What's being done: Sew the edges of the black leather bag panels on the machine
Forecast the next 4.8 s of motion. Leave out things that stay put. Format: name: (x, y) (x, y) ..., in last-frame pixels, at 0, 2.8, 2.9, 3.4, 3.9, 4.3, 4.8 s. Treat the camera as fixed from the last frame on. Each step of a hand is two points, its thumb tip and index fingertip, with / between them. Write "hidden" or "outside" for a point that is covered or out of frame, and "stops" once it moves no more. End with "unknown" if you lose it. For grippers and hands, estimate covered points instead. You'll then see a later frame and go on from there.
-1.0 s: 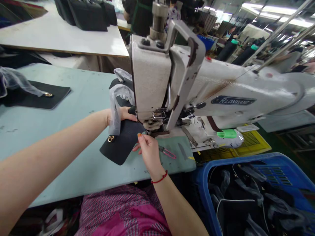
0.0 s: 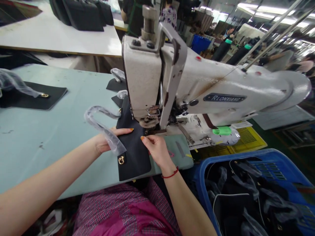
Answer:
left hand: (134, 133)/(138, 129) (133, 132)/(133, 128) (134, 134)/(133, 130) (140, 139)/(137, 134) (141, 139)/(136, 132) (139, 135)/(136, 130) (135, 123)/(135, 120)

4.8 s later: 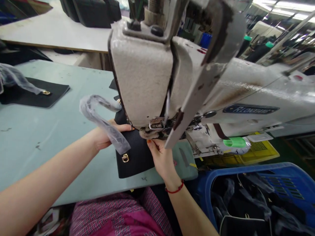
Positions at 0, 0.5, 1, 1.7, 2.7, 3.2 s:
black leather bag panel with wrapped handle: (133, 141) (128, 140) (130, 145) stops
left hand: (135, 128)/(137, 124) (120, 122)/(126, 125) (135, 153)/(138, 144) (137, 157)/(134, 166) (138, 160)/(134, 167) (141, 155)/(138, 165)
right hand: (149, 140)/(149, 152) (145, 153)/(140, 157) (146, 158)/(138, 157) (146, 158)/(143, 170) (146, 158)/(144, 170) (146, 155)/(145, 167)

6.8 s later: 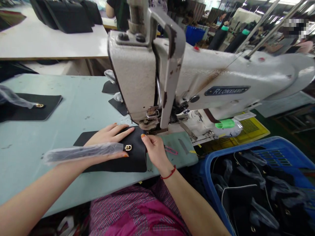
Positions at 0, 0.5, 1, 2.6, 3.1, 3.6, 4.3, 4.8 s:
black leather bag panel with wrapped handle: (114, 149) (115, 155) (116, 154) (108, 140) (100, 143) (98, 142) (98, 140) hidden
right hand: (143, 136)/(149, 147) (144, 135)/(152, 146) (146, 136)/(155, 146) (144, 133)/(141, 146) (144, 130)/(138, 141) (146, 135)/(140, 146) (145, 161)/(148, 171) (146, 161)/(148, 170)

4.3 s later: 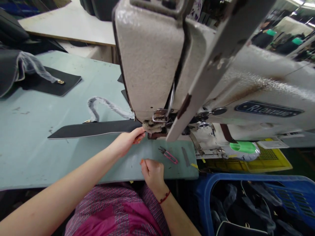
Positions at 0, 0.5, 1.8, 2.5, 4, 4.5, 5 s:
black leather bag panel with wrapped handle: (98, 128) hidden (102, 178) (134, 189) (140, 172) (120, 174) (98, 176)
right hand: (141, 160)/(142, 171) (142, 161)/(142, 171) (141, 134)/(141, 149) (145, 136)/(151, 149) unknown

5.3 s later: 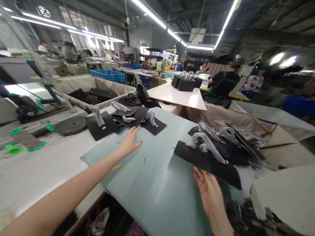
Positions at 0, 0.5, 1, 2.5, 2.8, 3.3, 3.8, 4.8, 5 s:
black leather bag panel with wrapped handle: (207, 163) (204, 169) stops
black leather bag panel with wrapped handle and loose lining: (132, 116) (130, 118) (129, 124) outside outside outside outside outside outside
stack of black leather bag panels: (125, 123) (125, 123) (125, 130) (130, 149) stops
left hand: (142, 141)/(140, 129) (143, 119)/(141, 113) (135, 131)/(140, 127) outside outside/(171, 234) outside outside outside outside

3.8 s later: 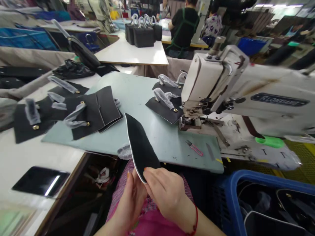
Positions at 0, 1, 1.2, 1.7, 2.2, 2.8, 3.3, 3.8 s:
black leather bag panel with wrapped handle and loose lining: (142, 154) (150, 153) (152, 161) (150, 195) (152, 190) (158, 180) (161, 182) (159, 177)
left hand: (133, 172)/(148, 167) (147, 170)/(150, 159) (143, 172)/(151, 156) (122, 182)/(136, 175) (139, 164)/(144, 161) (140, 167)/(139, 166) (146, 169)/(145, 172) (151, 168)/(152, 173)
right hand: (145, 184)/(141, 175) (148, 168)/(142, 166) (148, 169)/(144, 169) (193, 169)/(189, 177) (169, 166)/(163, 164) (173, 166)/(166, 162) (169, 167)/(159, 162) (163, 163)/(154, 157)

